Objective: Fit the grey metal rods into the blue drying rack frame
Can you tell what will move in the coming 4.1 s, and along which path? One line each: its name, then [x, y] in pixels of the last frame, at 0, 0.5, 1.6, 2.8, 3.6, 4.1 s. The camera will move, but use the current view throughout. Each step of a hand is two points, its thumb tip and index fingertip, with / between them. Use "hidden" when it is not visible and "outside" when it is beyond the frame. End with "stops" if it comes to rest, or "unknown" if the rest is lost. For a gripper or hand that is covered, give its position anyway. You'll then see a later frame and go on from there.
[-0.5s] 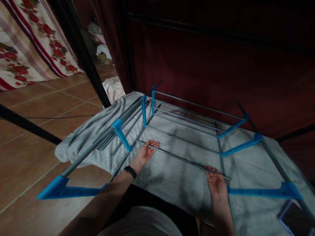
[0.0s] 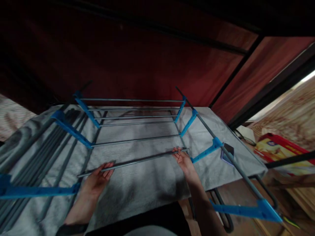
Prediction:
grey metal rod: [139, 160] [142, 159] [140, 165] [140, 164] [146, 160] [143, 161]
left hand: [105, 169]/[104, 164] [129, 165]/[128, 165] [131, 171]/[130, 169] [112, 170]/[117, 169] [95, 173]/[91, 156] [86, 170]/[79, 169]
right hand: [178, 151]/[179, 150] [179, 150]/[179, 151] [182, 152]/[182, 153] [188, 151]/[187, 154] unknown

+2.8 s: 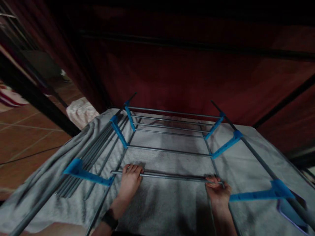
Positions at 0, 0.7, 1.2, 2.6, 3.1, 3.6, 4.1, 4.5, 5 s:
grey metal rod: [165, 176] [170, 173] [168, 173] [164, 172] [165, 172] [164, 172] [164, 169] [163, 171] [165, 172]
left hand: [139, 173]/[143, 173] [127, 171]/[127, 154] [121, 166]/[117, 164] [141, 169]/[138, 169] [127, 170]/[125, 168] [128, 173]/[127, 169] [136, 172]/[136, 172] [153, 177]/[153, 173] [154, 175]/[159, 173]

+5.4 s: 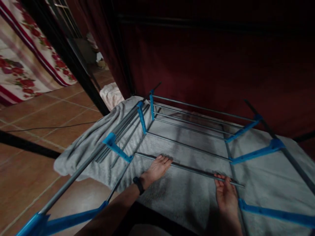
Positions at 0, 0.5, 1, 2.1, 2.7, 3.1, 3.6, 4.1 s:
grey metal rod: [183, 167] [183, 167] [181, 167] [182, 163] [181, 164] [182, 164] [178, 163] [178, 164]
right hand: [226, 178]/[225, 180] [227, 178]/[226, 179] [226, 177]/[226, 178] [240, 176]/[238, 177] [238, 177]/[236, 179] [239, 177]/[236, 177] [236, 176]/[234, 178] [235, 176]/[234, 178]

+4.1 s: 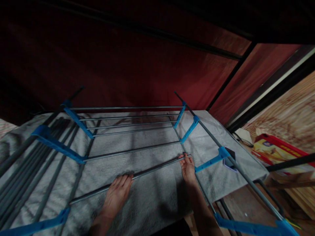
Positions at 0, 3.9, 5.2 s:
grey metal rod: [140, 174] [141, 166] [124, 71]
left hand: [131, 183]/[134, 177] [88, 180]/[87, 180] [124, 155]/[125, 142]
right hand: [185, 154]/[186, 156] [184, 153]/[186, 155] [160, 169]/[159, 168]

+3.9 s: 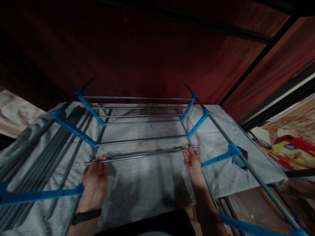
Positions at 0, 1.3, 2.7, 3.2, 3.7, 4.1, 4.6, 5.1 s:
grey metal rod: [145, 155] [127, 54] [153, 154] [153, 153] [150, 155] [145, 157] [148, 157] [143, 157]
left hand: [99, 161]/[97, 161] [128, 142]/[129, 130] [131, 161]/[137, 158] [101, 163]/[104, 157] [95, 157]/[92, 157] [90, 156]/[88, 162] [94, 154]/[91, 160] [110, 152]/[107, 157]
right hand: [189, 147]/[191, 149] [163, 160]/[162, 158] [181, 150]/[182, 149] stops

